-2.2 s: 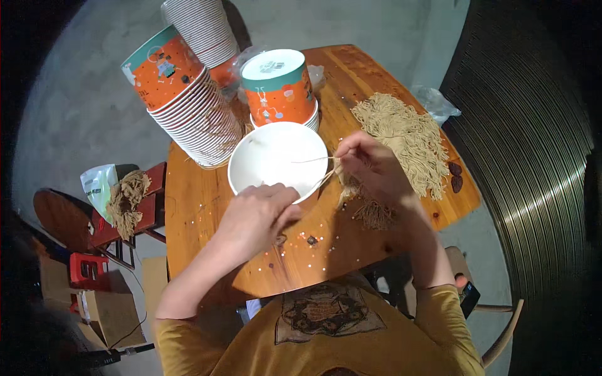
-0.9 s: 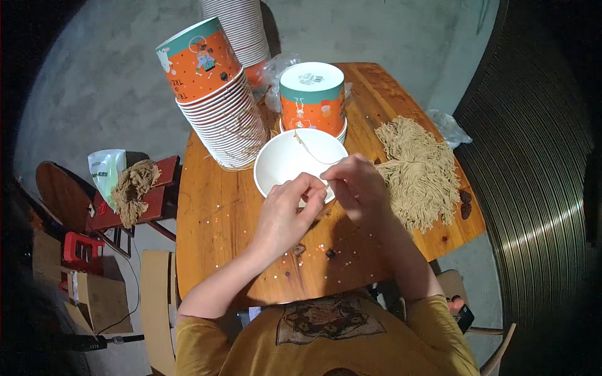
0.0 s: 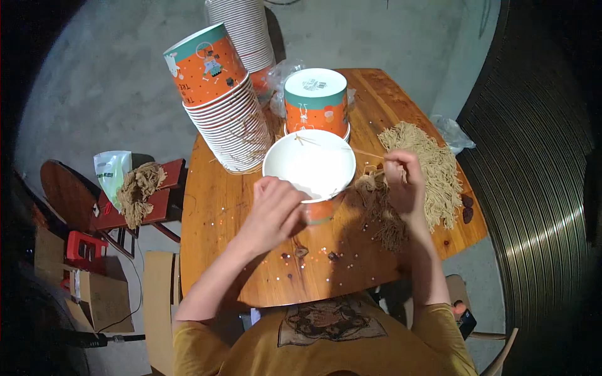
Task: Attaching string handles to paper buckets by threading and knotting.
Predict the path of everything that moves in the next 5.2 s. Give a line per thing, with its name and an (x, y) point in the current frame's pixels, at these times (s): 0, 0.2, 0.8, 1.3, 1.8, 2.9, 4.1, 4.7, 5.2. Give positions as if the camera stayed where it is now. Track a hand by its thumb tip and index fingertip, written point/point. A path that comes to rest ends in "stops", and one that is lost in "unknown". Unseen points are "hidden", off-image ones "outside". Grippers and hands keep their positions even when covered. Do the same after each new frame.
orange and teal paper bucket: (309, 175) (288, 207) (211, 14) (206, 61) stops
orange and teal paper bucket: (316, 102) (316, 102) (316, 102) (316, 102) (315, 112) (342, 56) (313, 177) stops
piece of tan twine: (346, 149) (343, 167) hidden hidden hidden hidden hidden hidden hidden
left hand: (299, 207)/(300, 199) (268, 172)/(271, 165) (194, 30)/(173, 7) (203, 84)/(177, 68) (274, 150)/(262, 136) (301, 124)/(293, 103) (346, 229)/(351, 182) (373, 216)/(370, 197) (364, 216)/(366, 212)
right hand: (386, 166)/(385, 161) (363, 209)/(367, 192) (251, 22)/outside (243, 73)/(243, 58) (308, 100)/(315, 95) (397, 49)/(403, 46) (371, 206)/(368, 203) (376, 165)/(370, 169) (387, 168)/(380, 172)

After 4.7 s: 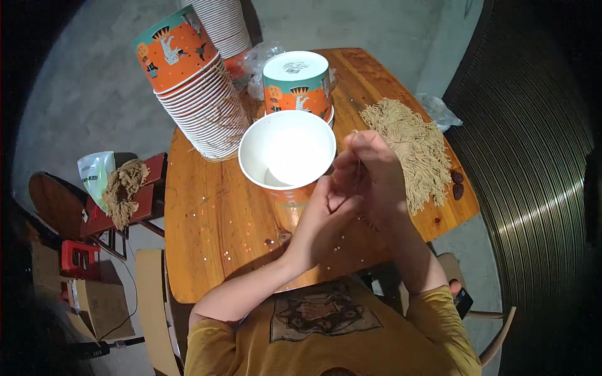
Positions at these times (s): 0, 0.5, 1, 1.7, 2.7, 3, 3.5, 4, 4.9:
orange and teal paper bucket: (287, 156) (287, 156) (287, 156) (287, 156) (287, 156) (287, 153) (286, 155) (287, 155) (294, 166)
piece of tan twine: (357, 162) (365, 173) (361, 187) (324, 209) (323, 206) (325, 182) (319, 169) (324, 172) (338, 172)
left hand: (356, 194)/(352, 174) (347, 195)/(349, 190) (348, 208)/(349, 215) (322, 214)/(307, 214) (312, 210)/(310, 201) (296, 192)/(299, 178) (299, 178)/(306, 160) (305, 179)/(311, 165) (321, 150)/(323, 153)
right hand: (355, 139)/(349, 144) (368, 143)/(361, 147) (377, 157)/(370, 159) (328, 213)/(330, 210) (329, 204)/(331, 209) (328, 191)/(334, 192) (317, 174)/(323, 174) (320, 171)/(325, 170) (348, 174)/(351, 164)

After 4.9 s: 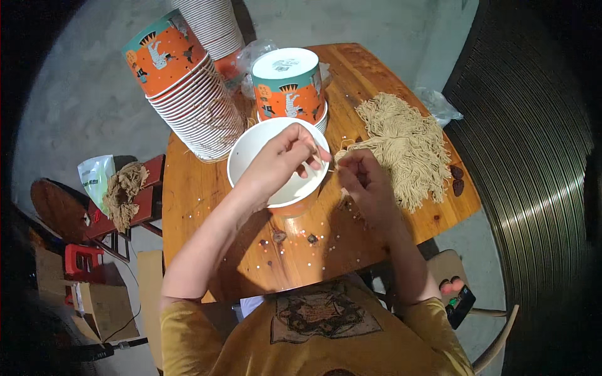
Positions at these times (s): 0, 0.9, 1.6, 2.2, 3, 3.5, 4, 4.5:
piece of tan twine: (329, 169) (333, 142) (335, 157) (332, 160) (320, 160) (321, 163) (319, 162) (326, 162)
left hand: (311, 148)/(313, 150) (333, 157)/(331, 164) (329, 159)/(331, 160) (320, 170)/(320, 157) (318, 171)/(318, 156) (314, 164)/(313, 157) (315, 164)/(312, 159) (322, 167)/(315, 142)
right hand: (340, 171)/(344, 161) (334, 141)/(332, 139) (329, 173)/(338, 166) (344, 161)/(342, 157) (328, 165)/(332, 165) (328, 167)/(335, 162) (329, 168)/(335, 166) (330, 165)/(336, 159)

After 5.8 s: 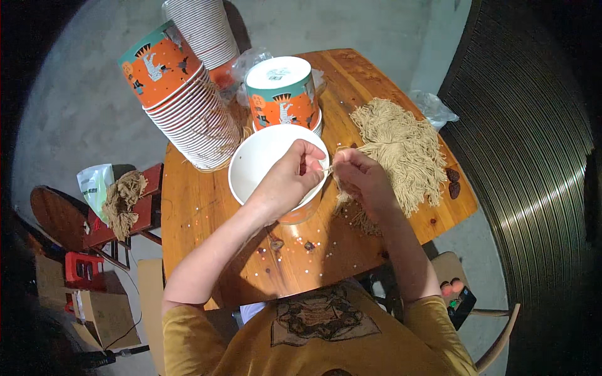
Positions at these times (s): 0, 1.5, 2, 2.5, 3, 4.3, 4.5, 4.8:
piece of tan twine: (327, 170) (327, 177) (322, 168) (323, 173) (325, 173) (307, 197) (305, 201) (304, 202)
left hand: (322, 176)/(320, 160) (309, 193)/(315, 160) (316, 202)/(310, 175) (315, 191)/(310, 189) (317, 183)/(312, 183) (306, 216)/(296, 207) stops
right hand: (337, 165)/(335, 167) (345, 159)/(342, 155) (318, 143)/(316, 137) (318, 143)/(316, 138) (325, 143)/(321, 138) (306, 185)/(314, 185) (307, 192)/(317, 190) (310, 193)/(313, 191)

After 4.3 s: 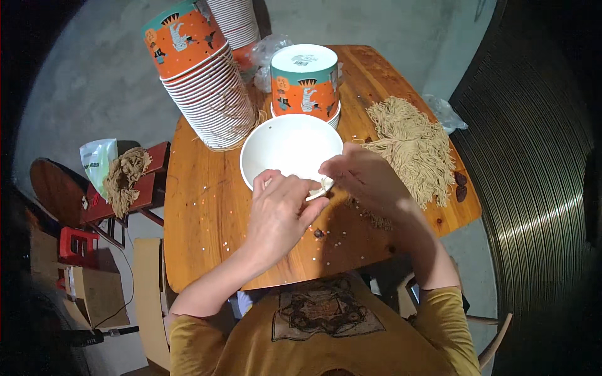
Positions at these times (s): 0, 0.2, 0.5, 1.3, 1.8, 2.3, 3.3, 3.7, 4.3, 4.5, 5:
orange and teal paper bucket: (292, 160) (293, 161) (292, 160) (296, 161) (304, 166) (306, 163) (304, 166) (292, 162) (276, 167) (281, 160) (281, 150)
piece of tan twine: (325, 183) (322, 187) (320, 188) (314, 185) (307, 178) (299, 174) (300, 169) (313, 143) (321, 151) (316, 138) (314, 142)
left hand: (321, 202)/(313, 192) (321, 200)/(314, 193) (320, 203)/(313, 197) (312, 198)/(306, 196) (317, 211)/(315, 198) (317, 212)/(312, 199) (290, 208)/(293, 197) (239, 176)/(240, 171) (280, 183)/(283, 170) (305, 198)/(303, 188) (292, 186)/(301, 167)
right hand: (326, 170)/(331, 172) (325, 178)/(333, 178) (327, 179)/(330, 177) (319, 176)/(319, 171) (312, 167)/(310, 162) (304, 166)/(303, 163) (314, 161)/(310, 161) (381, 128)/(369, 118) (420, 128)/(408, 124) (438, 120)/(426, 129) (372, 170)/(369, 161)

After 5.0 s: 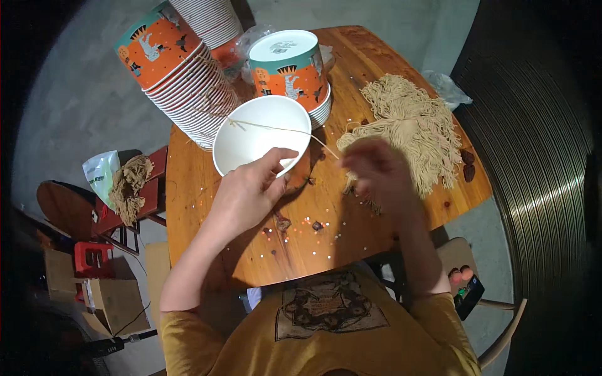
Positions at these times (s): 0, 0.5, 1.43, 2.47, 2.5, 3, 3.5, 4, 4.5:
piece of tan twine: (296, 132) (298, 133) (299, 131) (257, 128) (257, 128) (282, 124) (318, 135) stops
left hand: (282, 180)/(289, 159) (284, 180)/(292, 156) (289, 161)/(295, 157) (313, 135)/(311, 135) (314, 137)/(311, 137) (315, 142)/(317, 144) (318, 145)/(322, 147) (317, 157)/(319, 149) (321, 146)/(323, 147)
right hand: (363, 155)/(359, 146) (315, 173)/(321, 165) (309, 170)/(314, 163) (320, 134)/(313, 131) (320, 131)/(314, 128) (325, 140)/(327, 133) (330, 155)/(335, 149) (332, 147)/(334, 144) (330, 138)/(327, 126)

